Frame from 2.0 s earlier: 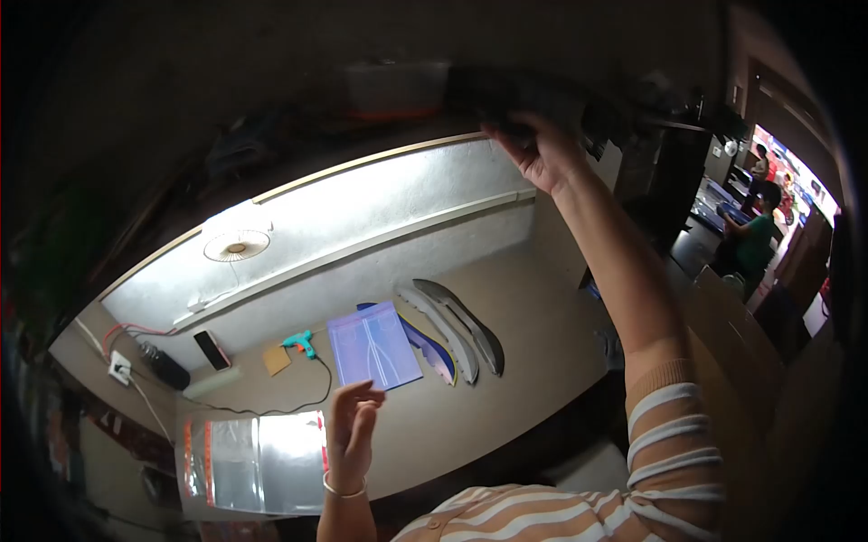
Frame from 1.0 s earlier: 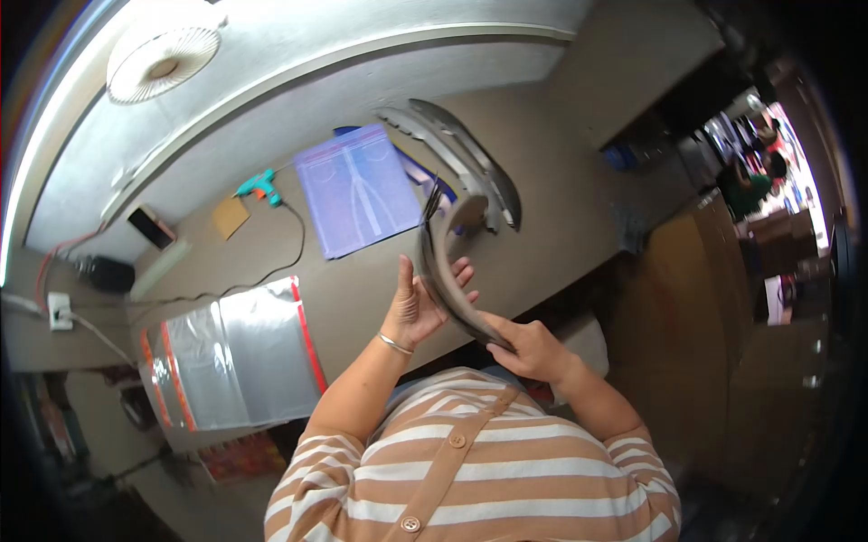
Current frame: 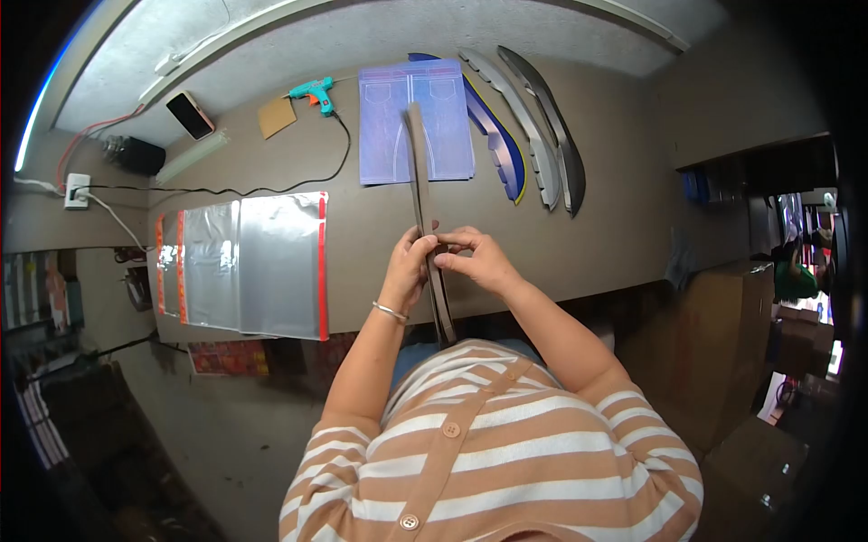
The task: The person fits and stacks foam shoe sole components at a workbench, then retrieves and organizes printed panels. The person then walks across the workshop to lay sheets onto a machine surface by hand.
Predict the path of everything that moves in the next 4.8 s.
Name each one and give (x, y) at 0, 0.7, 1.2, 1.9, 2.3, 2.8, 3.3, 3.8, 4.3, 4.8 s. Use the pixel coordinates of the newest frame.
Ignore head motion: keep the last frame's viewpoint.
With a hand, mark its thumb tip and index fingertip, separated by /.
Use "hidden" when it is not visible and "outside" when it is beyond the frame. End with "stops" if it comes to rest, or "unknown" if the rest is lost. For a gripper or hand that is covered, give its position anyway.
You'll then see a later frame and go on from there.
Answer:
stack of black brown-edged sole strips: (427, 237) (448, 230) (495, 232) (524, 205) (526, 217) (521, 207) (523, 202) (525, 217) stops
small stack of black sole strips: hidden (418, 228) (408, 201) (411, 221) stops
left hand: (435, 236)/(436, 228) (429, 230)/(432, 230) (447, 237)/(409, 208) (537, 231)/(536, 216) (526, 218)/(528, 210) (532, 219)/(526, 204) (541, 230)/(541, 223) (536, 222)/(538, 215) (537, 224)/(536, 214) (530, 222)/(528, 209)
right hand: (440, 260)/(435, 232) (458, 251)/(455, 231) (505, 250)/(500, 225) (539, 215)/(540, 222) (555, 214)/(551, 210) (555, 217)/(554, 203) (585, 225)/(578, 216) (571, 220)/(570, 202) (561, 223)/(558, 209) (559, 220)/(563, 194)

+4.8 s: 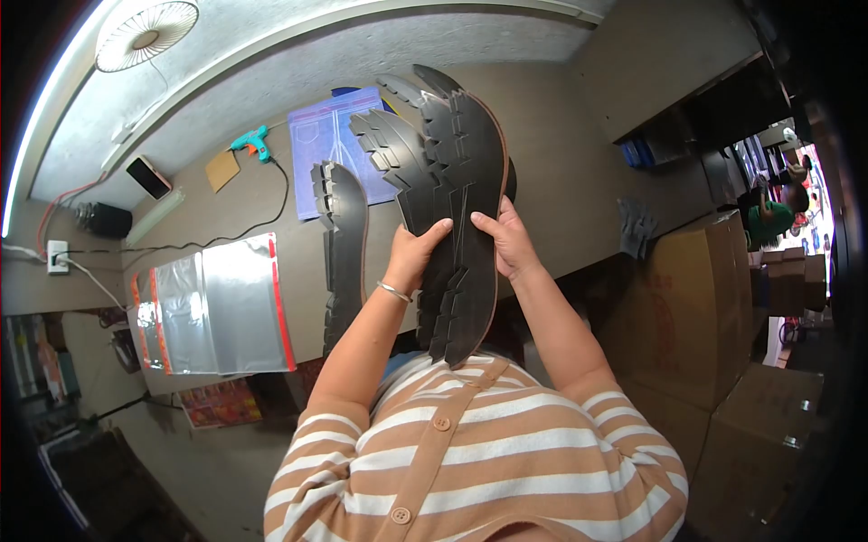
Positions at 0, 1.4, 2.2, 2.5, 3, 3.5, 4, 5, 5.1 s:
stack of black brown-edged sole strips: (441, 214) (429, 217) (430, 215) (446, 214) (414, 230) (402, 220) (405, 216) (371, 242) (373, 236)
thin batch of black brown-edged sole strips: hidden (476, 216) (480, 215) (482, 224) (553, 170) (563, 172) (548, 164) stops
left hand: (447, 223)/(445, 212) (435, 219)/(441, 213) (431, 214)/(440, 209) (452, 220)/(455, 211) (429, 208)/(433, 212) (415, 226)/(427, 216) (425, 223)/(423, 217) (359, 258)/(358, 233) (379, 251)/(377, 227)
right hand: (475, 215)/(476, 189) (477, 212)/(472, 190) (481, 210)/(477, 190) (480, 215)/(475, 200) (561, 195)/(567, 181) (552, 155)/(559, 138) (488, 177)/(479, 173) (410, 260)/(410, 233) (402, 263)/(400, 234)

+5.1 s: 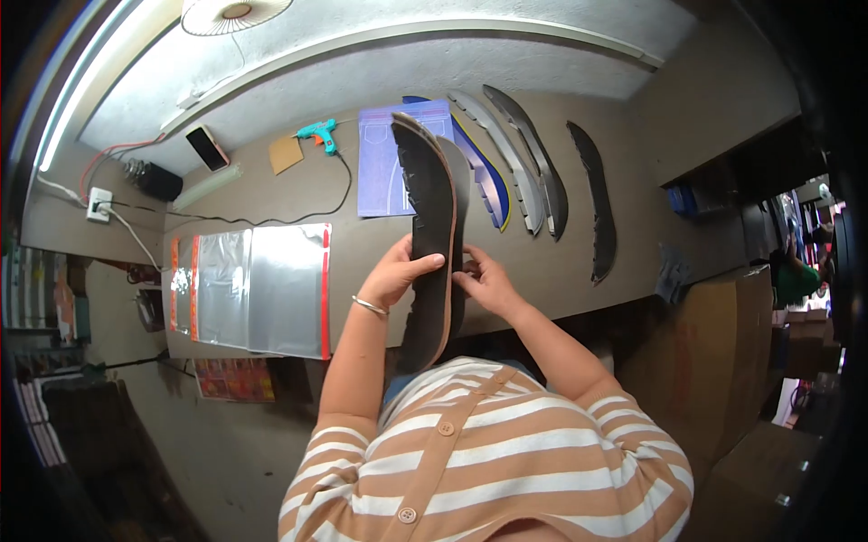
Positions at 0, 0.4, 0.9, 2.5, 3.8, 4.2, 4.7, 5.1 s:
stack of black brown-edged sole strips: (434, 244) (456, 225) (700, 181) hidden hidden hidden hidden hidden
stack of dark gray notched sole strips: hidden hidden hidden hidden hidden (593, 284) (375, 278) (363, 285)
left hand: (441, 259)/(440, 236) (464, 241)/(443, 203) (683, 284)/(701, 163) unknown
right hand: (457, 274)/(457, 246) (475, 267)/(469, 236) (658, 254)/(692, 208) (827, 206)/(810, 196) (812, 367)/(822, 343) (644, 350)/(648, 302) (435, 190)/(457, 172) (430, 187)/(451, 166)

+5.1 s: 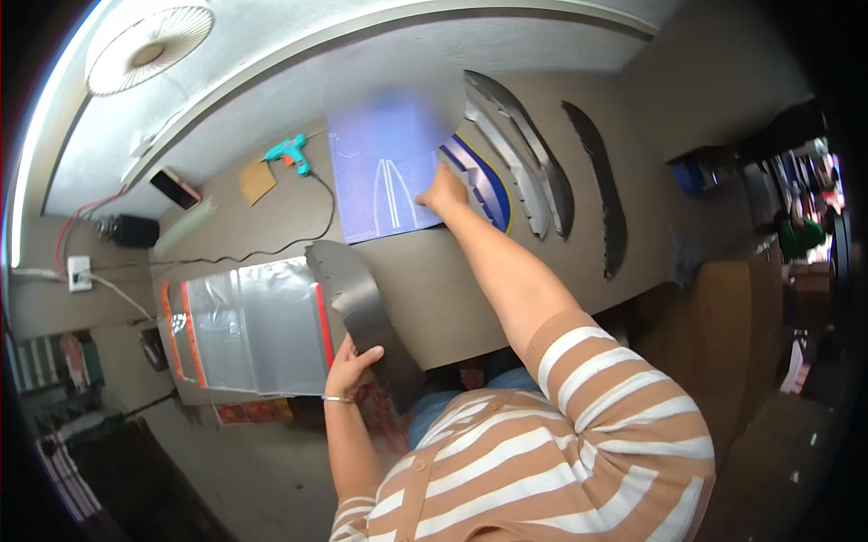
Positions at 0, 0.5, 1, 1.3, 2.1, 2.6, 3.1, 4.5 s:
stack of dark gray notched sole strips: (364, 318) (390, 293) (399, 279) (400, 292) (405, 273) stops
blue jeans-print panels: (391, 165) (616, 161) (810, 337) (764, 299) stops
stack of black beige-backed sole strips: (532, 146) (532, 146) (532, 146) (532, 146) (534, 143) (548, 210) (535, 233) (546, 237)
left hand: (380, 351)/(369, 321) (399, 333)/(401, 303) (416, 308)/(413, 285) (414, 304)/(408, 291) (412, 281)/(385, 255) (566, 195)/(560, 192) (522, 218)/(550, 217) (542, 230)/(541, 227)
right hand: (420, 199)/(441, 171) (646, 237)/(654, 214) (806, 369)/(812, 375) (765, 327)/(771, 329) (534, 152)/(543, 130) (577, 238)/(576, 216) (556, 255)/(556, 230) (586, 253)/(581, 234)

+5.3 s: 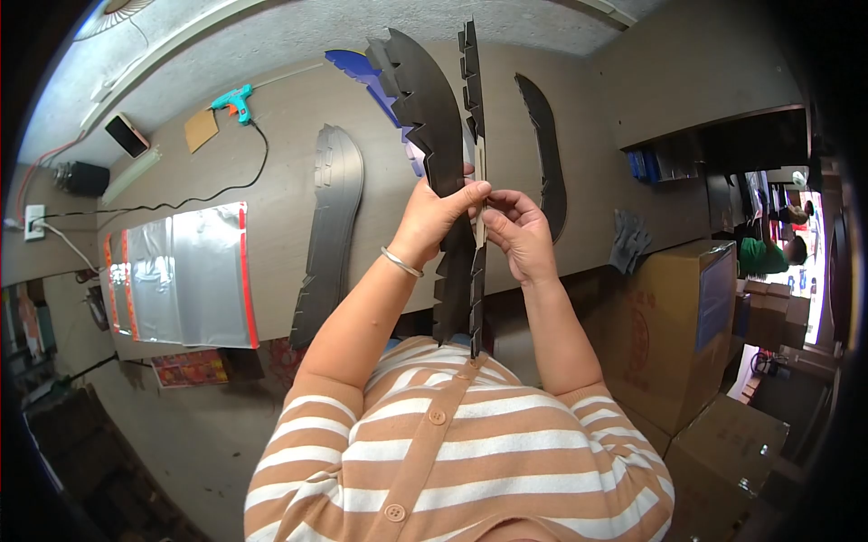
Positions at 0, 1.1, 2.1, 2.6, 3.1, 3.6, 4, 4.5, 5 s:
stack of dark gray notched sole strips: (331, 228) (331, 228) (331, 228) (331, 228) (331, 228) (331, 228) (334, 213) (334, 218) (339, 196)
stack of black beige-backed sole strips: (454, 190) (453, 190) (458, 189) (453, 190) (465, 165) (487, 105) (477, 107) stops
left hand: (488, 185)/(474, 173) (478, 186)/(471, 175) (450, 184)/(459, 189) (451, 179)/(462, 180) (486, 155)/(501, 162) (389, 198)/(361, 171) (358, 250)/(311, 225) (346, 241)/(309, 230) (306, 213)/(338, 185)
right hand: (488, 213)/(491, 196) (488, 214)/(496, 193) (511, 206)/(499, 192) (479, 205)/(488, 185) (474, 216)/(483, 174) (483, 114)/(488, 95) (448, 147)/(451, 133) (345, 230)/(346, 227) (335, 203)/(333, 184)

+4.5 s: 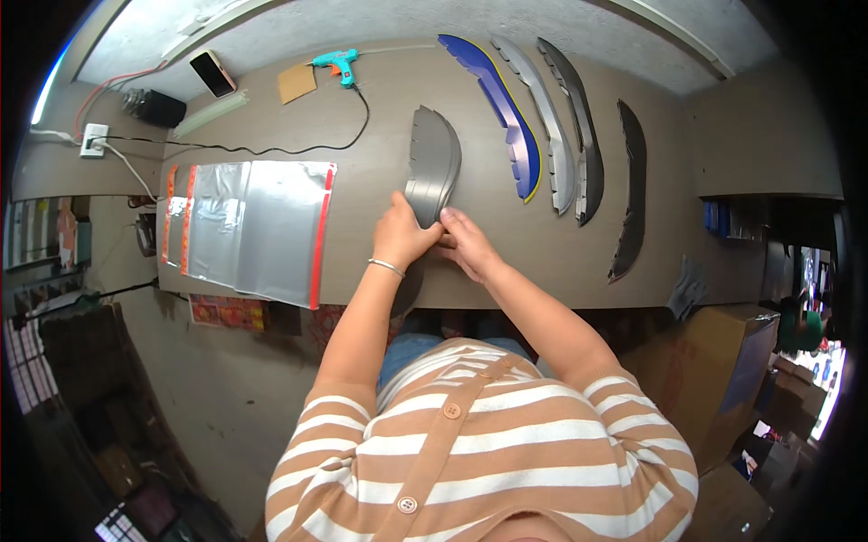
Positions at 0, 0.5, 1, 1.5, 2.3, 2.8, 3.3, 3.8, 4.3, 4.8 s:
stack of dark gray notched sole strips: (426, 201) (438, 186) (455, 211) (450, 215) (422, 221) (418, 226) (410, 221) (416, 211) (418, 218) (419, 231)
left hand: (440, 227)/(402, 207) (422, 193)/(451, 171) (441, 192)/(453, 182) (435, 210)/(439, 192) (412, 219)/(413, 197) (400, 225)/(407, 204) (385, 224)/(394, 200) (396, 217)/(400, 196) (398, 212)/(403, 198) (381, 222)/(403, 200)
right hand: (442, 216)/(439, 213) (452, 190)/(449, 170) (461, 208)/(481, 187) (477, 193)/(472, 185) (436, 218)/(436, 200) (448, 215)/(446, 190) (444, 211)/(444, 189) (444, 202)/(449, 181) (440, 212)/(449, 175) (465, 191)/(471, 158)

